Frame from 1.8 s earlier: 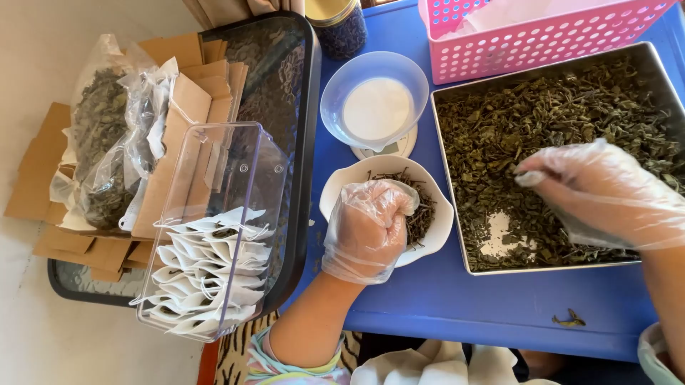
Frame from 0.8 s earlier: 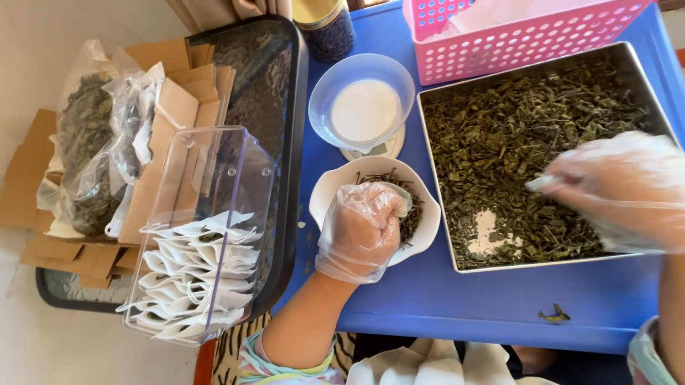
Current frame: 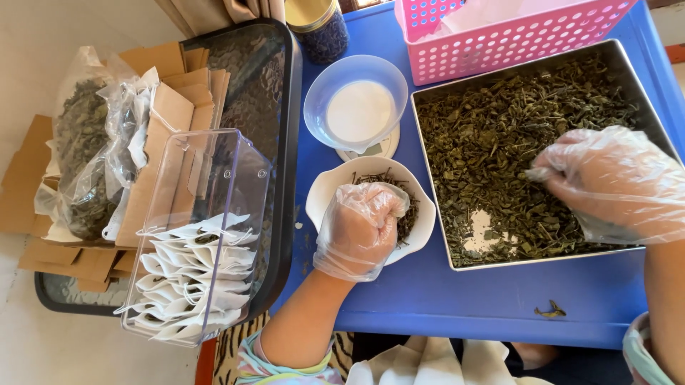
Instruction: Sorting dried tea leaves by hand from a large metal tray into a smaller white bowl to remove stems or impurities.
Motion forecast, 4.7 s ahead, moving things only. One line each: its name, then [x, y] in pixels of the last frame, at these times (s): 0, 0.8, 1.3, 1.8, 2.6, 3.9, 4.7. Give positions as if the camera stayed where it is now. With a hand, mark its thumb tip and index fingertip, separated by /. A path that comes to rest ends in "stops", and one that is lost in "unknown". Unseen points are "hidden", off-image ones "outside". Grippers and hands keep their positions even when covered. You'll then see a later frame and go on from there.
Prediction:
loose dried tea leaves: [519, 150] [519, 150] [519, 150] [519, 150] [519, 150] [519, 150] [541, 170]
left hand: [389, 205]/[393, 214] [410, 222]/[427, 209] [424, 218]/[437, 207] [423, 220]/[435, 207] [439, 222]/[452, 204] [382, 202]/[402, 195] [391, 210]/[413, 193]
right hand: [537, 174]/[535, 173] [493, 187]/[484, 200] [485, 193]/[495, 212] [513, 202]/[520, 182] [476, 219]/[464, 226] [633, 146]/[638, 155] [532, 206]/[527, 174]

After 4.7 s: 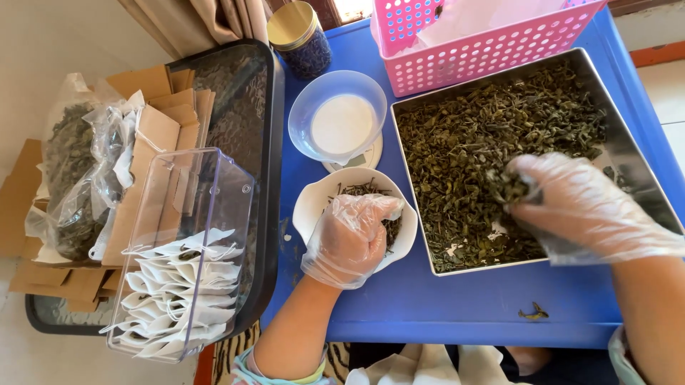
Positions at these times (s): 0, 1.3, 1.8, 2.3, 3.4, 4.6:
loose dried tea leaves: [512, 176] [474, 177] stops
left hand: [376, 219]/[396, 202] [376, 221]/[400, 209] [385, 225]/[406, 211] [426, 253]/[443, 236] [420, 217]/[420, 200] [410, 225]/[424, 213]
right hand: [513, 210]/[507, 178] [563, 133]/[552, 116] [523, 152]/[513, 141] [473, 198]/[479, 178] [456, 156]/[459, 160] [435, 195]/[447, 196]

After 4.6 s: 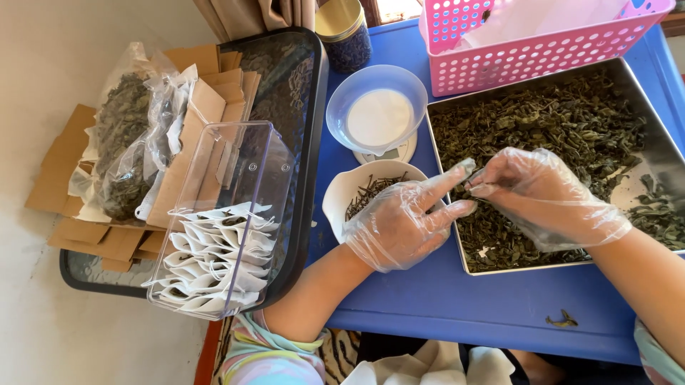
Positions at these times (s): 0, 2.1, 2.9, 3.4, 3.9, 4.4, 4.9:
left hand: [448, 214]/[466, 202] [419, 208]/[431, 202] [422, 211]/[434, 203] [423, 210]/[436, 203] [429, 208]/[442, 195] [451, 230]/[458, 223] [449, 227]/[449, 233]
right hand: [474, 189]/[486, 191] [520, 194]/[533, 185] [535, 163]/[539, 178] [514, 188]/[512, 189] [492, 195]/[492, 182] [461, 235]/[467, 218] [468, 225]/[477, 219]

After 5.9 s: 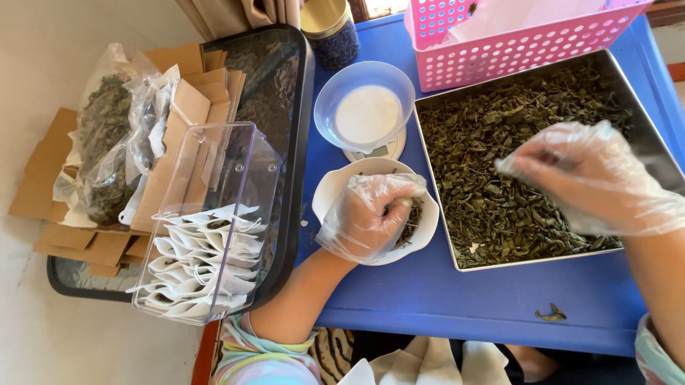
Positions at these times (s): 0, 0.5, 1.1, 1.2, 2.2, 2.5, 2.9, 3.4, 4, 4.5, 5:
thin tea stem with leaf: hidden hidden hidden hidden [508, 159] [506, 159] [503, 159] [514, 149] [469, 203] hidden hidden
left hand: [403, 198]/[420, 191] [453, 228]/[476, 224] [420, 263]/[408, 260] [419, 246]/[416, 250] [415, 247]/[403, 252] [474, 329]/[493, 321] [468, 344]/[517, 351] [508, 249]/[528, 230] [461, 206]/[476, 195] [421, 197]/[437, 176] [496, 264]/[485, 261]
right hand: [515, 167]/[509, 167] [504, 174]/[499, 164] [522, 177]/[508, 168] [516, 183]/[502, 171] [533, 165]/[524, 171] [531, 165]/[525, 174] [526, 166]/[522, 172] [539, 158]/[529, 159] [481, 207]/[477, 208] [533, 190]/[525, 172] [552, 314]/[551, 323]

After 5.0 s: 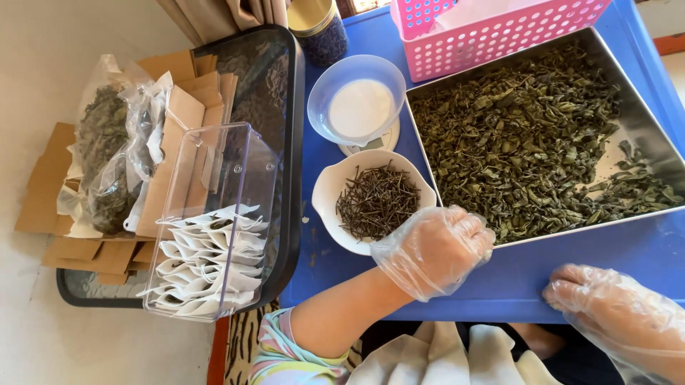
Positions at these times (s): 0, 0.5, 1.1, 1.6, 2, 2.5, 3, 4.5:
loose dried tea leaves: [519, 144] [519, 144] [510, 157] [526, 164] [515, 162] [520, 168] [510, 167] [510, 167]
left hand: [490, 246]/[480, 244] [470, 247]/[470, 254] [465, 264]/[469, 262] [467, 264]/[476, 262] [461, 272]/[470, 268] [464, 267]/[475, 262] [463, 268]/[477, 263] [440, 199]/[448, 186]
right hand: [549, 294]/[550, 303] [585, 212]/[565, 202] [486, 180]/[468, 133] [591, 131]/[553, 106] [484, 166]/[475, 97] [542, 156]/[524, 113] [554, 150]/[546, 125] [469, 184]/[458, 191]

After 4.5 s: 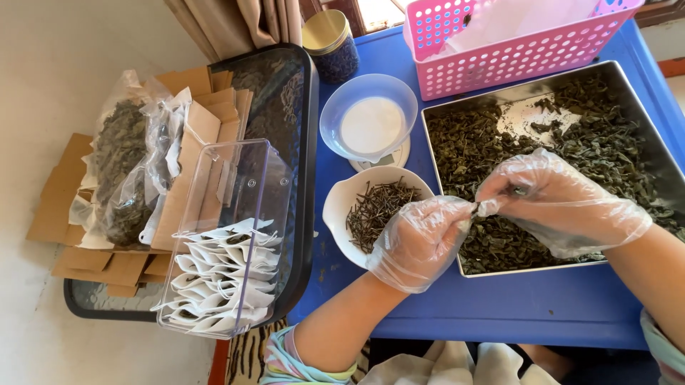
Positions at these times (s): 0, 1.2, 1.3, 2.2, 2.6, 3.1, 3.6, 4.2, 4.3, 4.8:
loose dried tea leaves: [546, 171] [546, 171] [546, 171] [546, 171] [546, 171] [545, 171] [535, 175] [532, 169] [530, 169] [549, 160]
left hand: [463, 217]/[470, 204] [401, 207]/[415, 187] [395, 206]/[414, 189] [455, 218]/[469, 205] [504, 260]/[509, 257] [494, 265]/[496, 271] [496, 264]/[497, 276] [505, 270]/[498, 274] stops
right hand: [491, 202]/[479, 209] [557, 141]/[558, 124] [560, 150]/[558, 136] [569, 138]/[553, 114] [575, 128]/[557, 118] [505, 206]/[491, 191] [557, 142]/[545, 120] [509, 190]/[510, 176] [523, 176]/[532, 163] [494, 231]/[467, 194]

